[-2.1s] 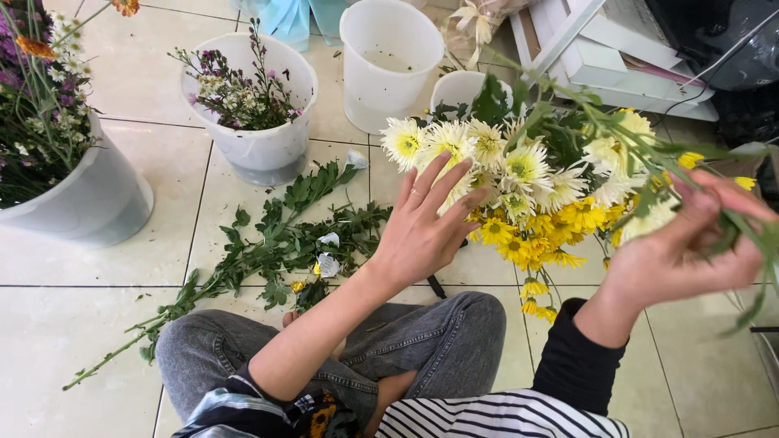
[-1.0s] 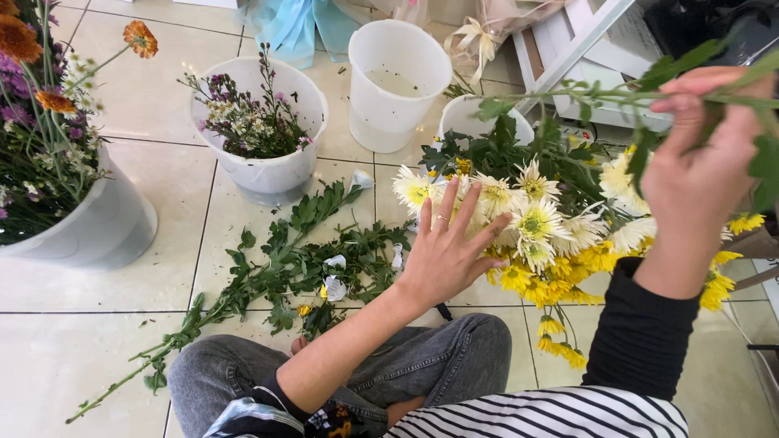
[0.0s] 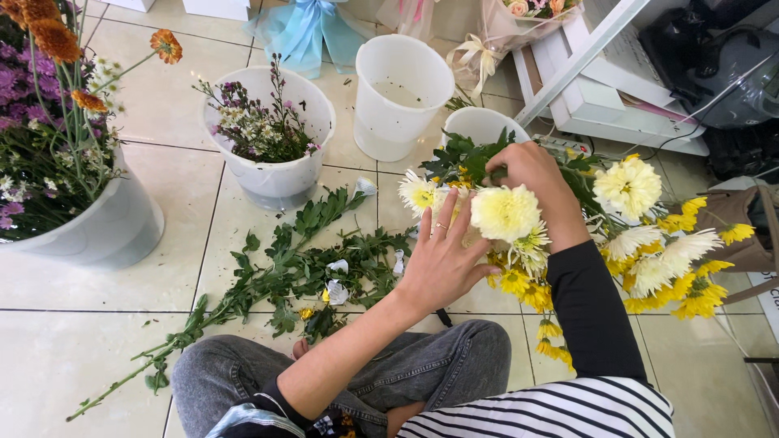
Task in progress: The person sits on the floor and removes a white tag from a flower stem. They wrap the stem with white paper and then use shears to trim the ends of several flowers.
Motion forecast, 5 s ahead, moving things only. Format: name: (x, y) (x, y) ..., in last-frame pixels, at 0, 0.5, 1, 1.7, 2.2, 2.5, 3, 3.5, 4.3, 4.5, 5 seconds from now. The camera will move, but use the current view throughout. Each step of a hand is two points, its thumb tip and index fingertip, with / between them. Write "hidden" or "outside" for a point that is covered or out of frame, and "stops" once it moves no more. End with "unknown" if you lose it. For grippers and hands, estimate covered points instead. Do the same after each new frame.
large round pale yellow chrysanthemum stem: (505, 211) (507, 174) (484, 145) stops
small pale yellow chrysanthemum stem: (296, 274) (296, 274) (296, 274) (296, 274) (296, 274) (296, 274) (306, 265) (314, 279) (253, 269) (263, 306) (262, 303)
white paper wrapper: hidden hidden (421, 230) (421, 230) (421, 230) (421, 230) (423, 216) (442, 246) (376, 252) (406, 252) (379, 279)
left hand: (504, 270)/(492, 236) (488, 273)/(485, 242) (443, 291)/(438, 290) (295, 333)/(290, 321) (286, 288)/(284, 289) (289, 280)/(285, 280) (292, 276)/(289, 272) (292, 299)/(302, 281) (249, 278)/(261, 271) (239, 318)/(255, 307) (214, 333)/(218, 292)
right hand: (500, 178)/(486, 174) (511, 176)/(495, 150) (445, 297)/(443, 293) (387, 309)/(391, 309) (388, 261)/(387, 260) (408, 232)/(408, 244) (406, 220)/(410, 228) (429, 245)/(423, 242) (379, 271)/(378, 276) (384, 260)/(366, 272) (352, 287)/(348, 278)

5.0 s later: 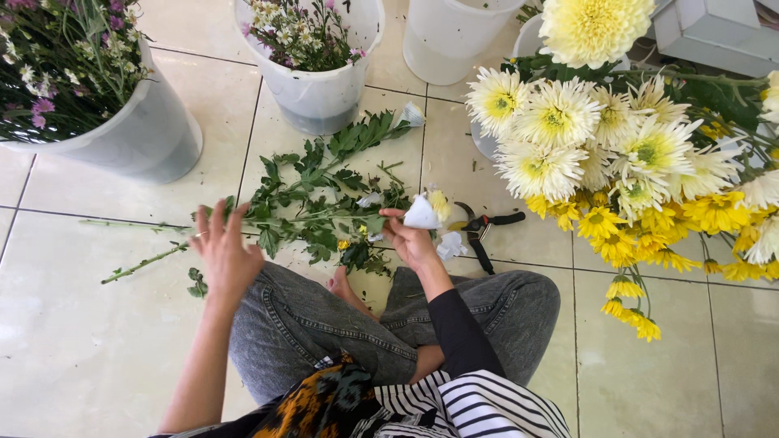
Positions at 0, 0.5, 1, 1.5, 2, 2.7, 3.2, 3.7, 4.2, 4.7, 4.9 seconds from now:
small pale yellow chrysanthemum stem: (298, 226) (305, 236) (299, 245) (297, 253) (295, 240) (292, 241) (297, 243) (302, 250) (298, 259) stops
white paper wrapper: (421, 213) (421, 228) (385, 274) (409, 244) (420, 236) stops
left hand: (250, 251)/(253, 209) (367, 237)/(377, 233) (384, 269)/(388, 256) (390, 253)/(389, 248) (394, 239)/(395, 240) (395, 234)/(397, 231) (409, 239)/(409, 220) (415, 242)/(410, 229) stops
right hand: (391, 219)/(388, 209) (396, 243)/(405, 218) (404, 286)/(415, 255) (407, 255)/(434, 233) (417, 251)/(431, 252) (420, 257)/(421, 258) (431, 247)/(426, 252) (429, 247)/(426, 247) (410, 244)/(415, 244) stops

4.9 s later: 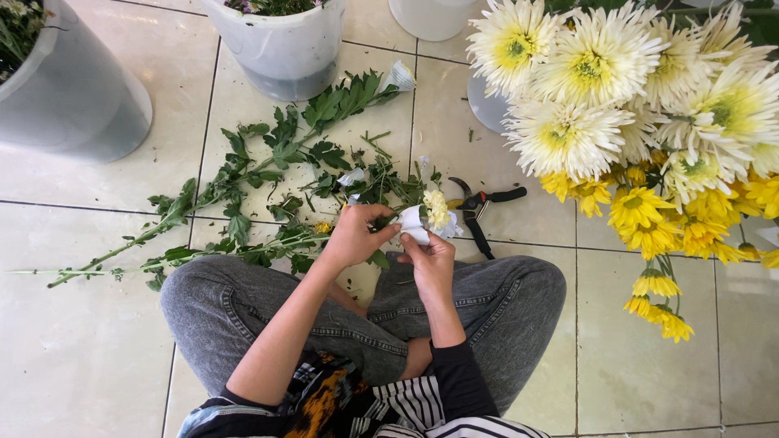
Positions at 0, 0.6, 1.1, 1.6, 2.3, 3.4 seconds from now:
small pale yellow chrysanthemum stem: (268, 248) (266, 252) (268, 251) (266, 246) (262, 228) (283, 232)
white paper wrapper: (414, 223) (412, 223) (406, 223) (406, 220) (436, 226) (416, 204)
left hand: (398, 225)/(395, 213) (394, 219)/(394, 208) (399, 218)/(399, 211) (390, 210)/(390, 202) (369, 215)/(370, 176) (297, 207)/(275, 173)
right hand: (401, 234)/(402, 233) (400, 238)/(403, 240) (390, 248)/(390, 247) (396, 241)/(400, 244) (429, 242)/(433, 234) (400, 215)/(400, 208)

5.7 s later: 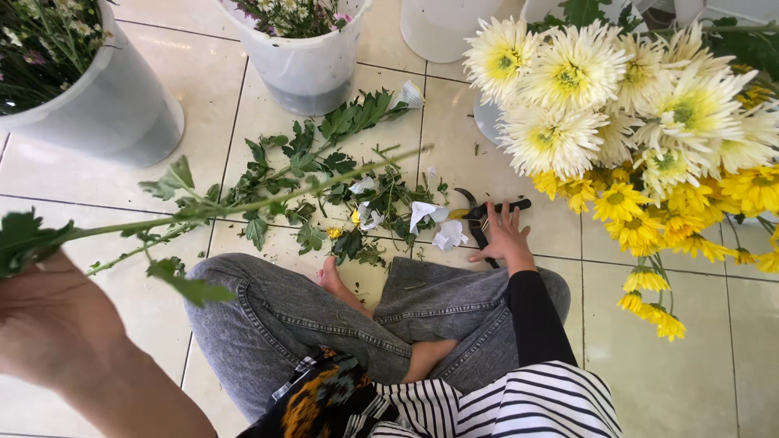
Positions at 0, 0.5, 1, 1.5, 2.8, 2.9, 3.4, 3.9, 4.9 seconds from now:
small pale yellow chrysanthemum stem: hidden (173, 237) (191, 228) (186, 236) (193, 226) (194, 228) (196, 228) (195, 226) (192, 218)
black pruning shears: (481, 215) (485, 213) (453, 232) (440, 223) (445, 232) (441, 233) (435, 223) (471, 215) (464, 220)
right hand: (471, 260)/(491, 199) (486, 244)/(497, 209) (458, 251)/(444, 223) (445, 243)/(431, 235) (458, 254)/(438, 243) (452, 255)/(431, 244) (443, 250)/(433, 243) (478, 246)/(478, 214) (465, 185)/(466, 175)

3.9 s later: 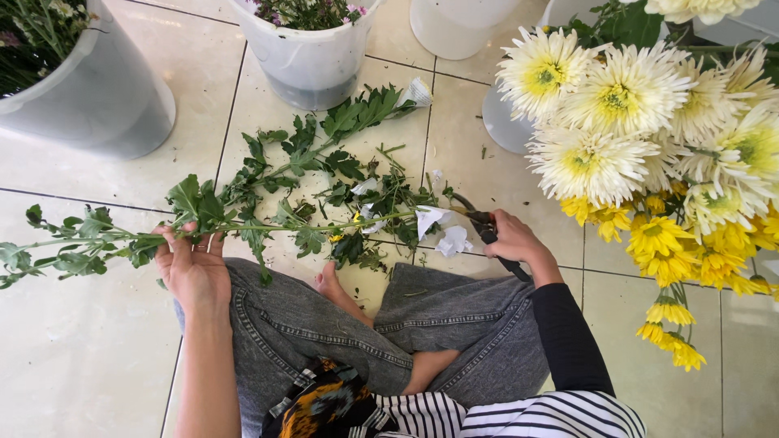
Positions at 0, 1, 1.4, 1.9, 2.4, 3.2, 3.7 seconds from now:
small pale yellow chrysanthemum stem: (192, 231) (192, 231) (211, 240) (241, 239) (199, 234) outside (237, 113)
black pruning shears: (487, 229) (503, 228) stops
left hand: (168, 237)/(168, 233) (172, 237)/(179, 231) (241, 237)/(247, 231) (300, 236)/(289, 213) (248, 223)/(237, 208) outside (164, 138)/(183, 151)
right hand: (489, 258)/(488, 225) (483, 198)/(485, 188) (419, 224)/(416, 214) (363, 217)/(354, 217) (316, 230)/(303, 200) (402, 18)/outside (266, 121)/(240, 86)

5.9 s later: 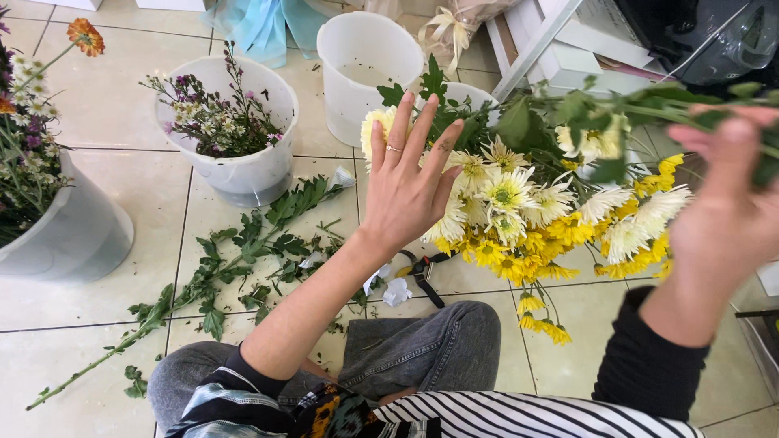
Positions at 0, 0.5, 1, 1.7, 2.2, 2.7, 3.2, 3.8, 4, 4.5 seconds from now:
small pale yellow chrysanthemum stem: (663, 112) (545, 102) (509, 148) (514, 129) stops
leafy yellow chrysanthemum stem with paper cone: (225, 266) (225, 266) (225, 266) (225, 266) (208, 268) (201, 250) (180, 300) (214, 313) (222, 311) (237, 301)
left hand: (459, 164)/(460, 123) (443, 163)/(448, 121) (408, 165)/(443, 145) (299, 276)/(296, 276) (220, 286)/(219, 281) (219, 265)/(216, 263) (148, 337)/(148, 329) (139, 335)/(144, 320) (145, 329)/(151, 314) (240, 308)/(221, 261)
right hand: (730, 158)/(707, 122) (492, 105)/(494, 103) (496, 146)/(491, 115) (371, 312)/(371, 312) (343, 311)/(343, 308) (347, 305)/(346, 300) (322, 286)/(319, 275) (304, 330)/(309, 326) (299, 323)/(323, 334) (328, 289)/(323, 285)

